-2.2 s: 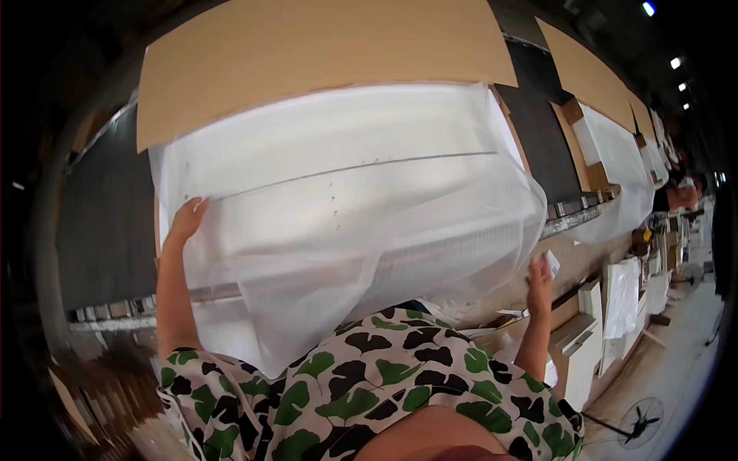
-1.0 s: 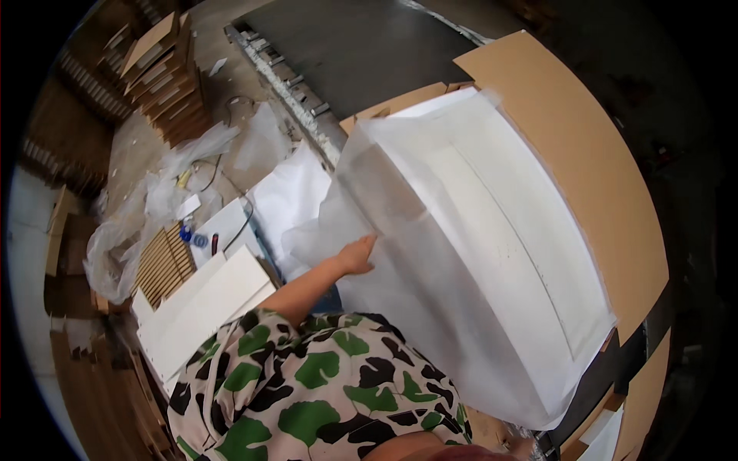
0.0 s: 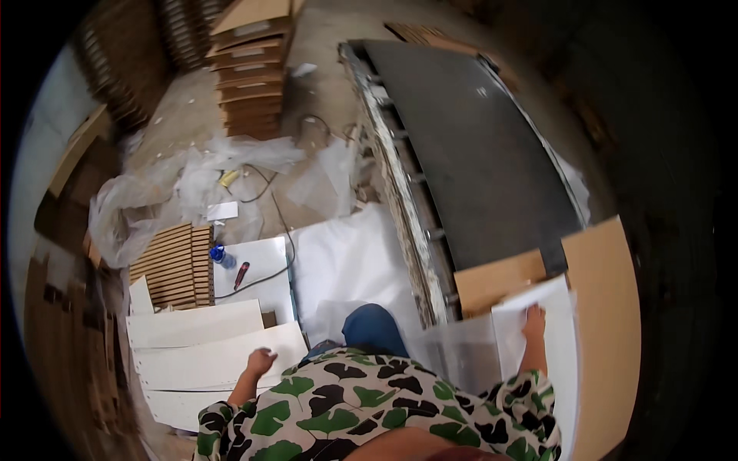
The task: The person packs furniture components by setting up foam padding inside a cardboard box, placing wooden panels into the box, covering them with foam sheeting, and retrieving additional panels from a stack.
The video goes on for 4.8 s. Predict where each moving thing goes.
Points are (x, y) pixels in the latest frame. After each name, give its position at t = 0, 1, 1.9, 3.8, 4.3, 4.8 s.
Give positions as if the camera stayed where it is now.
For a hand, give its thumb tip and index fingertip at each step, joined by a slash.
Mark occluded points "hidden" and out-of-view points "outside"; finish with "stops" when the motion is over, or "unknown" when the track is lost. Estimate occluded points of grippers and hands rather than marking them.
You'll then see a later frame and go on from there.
long brown cardboard box with printed lid: (254, 16) (254, 16) (254, 16) outside outside outside
left hand: (276, 353)/(269, 349) (326, 279)/(319, 273) (280, 276)/(275, 274) (189, 76)/(191, 79) (224, 42)/(236, 45) (297, 44)/(311, 55)
right hand: (527, 319)/(530, 304) (526, 327)/(526, 321) (583, 298)/(588, 301) (264, 26)/(261, 30) (310, 12)/(310, 14) (432, 70)/(432, 73)

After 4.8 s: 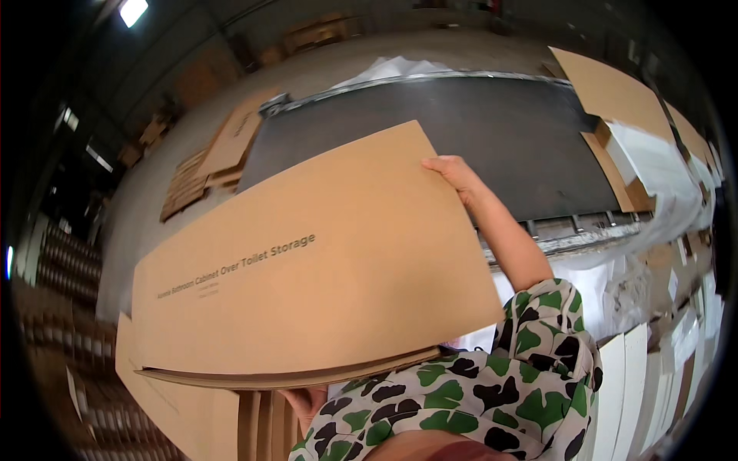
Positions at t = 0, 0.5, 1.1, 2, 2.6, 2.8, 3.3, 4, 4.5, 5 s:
long brown cardboard box with printed lid: (317, 265) (498, 133) (414, 159) (454, 134) (450, 144) (444, 141) (449, 146) (461, 149) (473, 146) (490, 160)
white foam box liner: hidden hidden hidden (446, 191) (435, 198) (431, 197) (436, 197) (445, 184) (460, 183) (460, 183)
left hand: (274, 379)/(291, 354) (365, 254)/(359, 230) (370, 254)/(362, 249) (393, 110)/(380, 89) (331, 246)/(323, 240) (309, 240)/(308, 257) (324, 260)/(329, 250) (350, 253)/(351, 229) (448, 255)/(457, 239) (479, 238)/(479, 217)
right hand: (425, 160)/(419, 164) (599, 228)/(591, 226) (563, 218)/(560, 223) (516, 234)/(523, 222) (493, 237)/(491, 225) (495, 250)/(508, 246) (521, 228)/(530, 235) (540, 218)/(548, 217) (525, 360)/(527, 365) (513, 368)/(512, 373)

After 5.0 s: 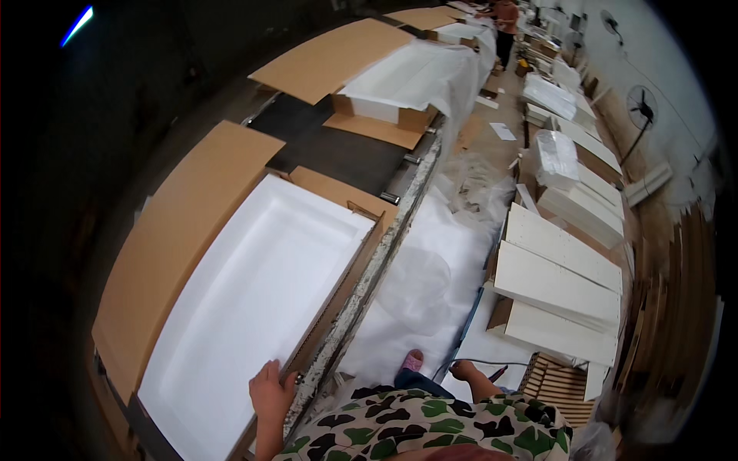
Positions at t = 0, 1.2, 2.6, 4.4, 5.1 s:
long brown cardboard box with printed lid: (236, 294) outside stops
left hand: (293, 373)/(275, 359) outside (292, 445)/(279, 436) (305, 450)/(276, 437) (305, 450)/(276, 437)
right hand: (450, 366)/(455, 367) (435, 403)/(442, 400) (427, 403)/(434, 400) (433, 413)/(438, 410) unknown

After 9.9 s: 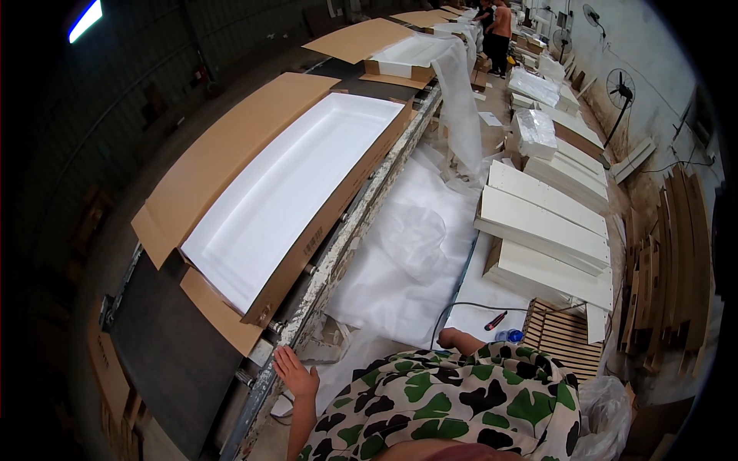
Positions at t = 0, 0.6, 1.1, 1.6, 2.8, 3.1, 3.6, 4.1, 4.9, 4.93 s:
long brown cardboard box with printed lid: (277, 184) (277, 184) (277, 184) (292, 164) (323, 145) stops
long white panel with drilled holes: (545, 224) (545, 224) (545, 224) (545, 224) (539, 223) (541, 227) (539, 200) (537, 190) (544, 179) (545, 178)
left hand: (313, 366)/(286, 344) (312, 366)/(285, 345) (293, 308)/(277, 293) (277, 279)/(260, 278) (470, 176)/(468, 177) (473, 176)/(470, 179) (495, 178)/(495, 176) (493, 189)/(490, 184) (506, 146)/(501, 150) (506, 142)/(502, 147)
right hand: (437, 340)/(442, 339) (436, 341)/(441, 339) (455, 350)/(461, 349) (458, 333)/(463, 337) (495, 241)/(488, 251) (501, 245)/(491, 252) (516, 210)/(507, 221) (497, 204)/(492, 210) (557, 209)/(551, 208) (556, 207)/(550, 205)

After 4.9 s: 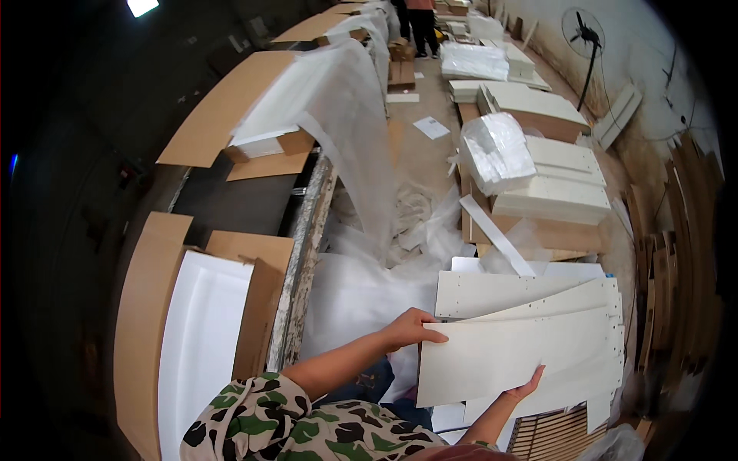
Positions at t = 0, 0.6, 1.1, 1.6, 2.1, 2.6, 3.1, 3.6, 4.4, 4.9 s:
long white panel with drilled holes: (525, 352) (436, 345) (179, 384) (148, 423) (170, 415) (178, 405) (171, 410) (179, 408) (183, 423) (173, 456)
left hand: (443, 336)/(439, 332) (281, 356)/(286, 331) (152, 409)/(161, 402) outside outside outside (182, 460)/outside (187, 434)/(191, 437) (189, 426)/(202, 433) (192, 445)/(194, 445)
right hand: (543, 363)/(535, 349) (528, 336)/(511, 302) (260, 273)/(255, 258) (202, 342)/(209, 343) (239, 355)/(238, 354) (233, 369)/(243, 364) (221, 373)/(232, 368) (242, 375)/(250, 369) (241, 371)/(248, 366) (191, 419)/(191, 411)

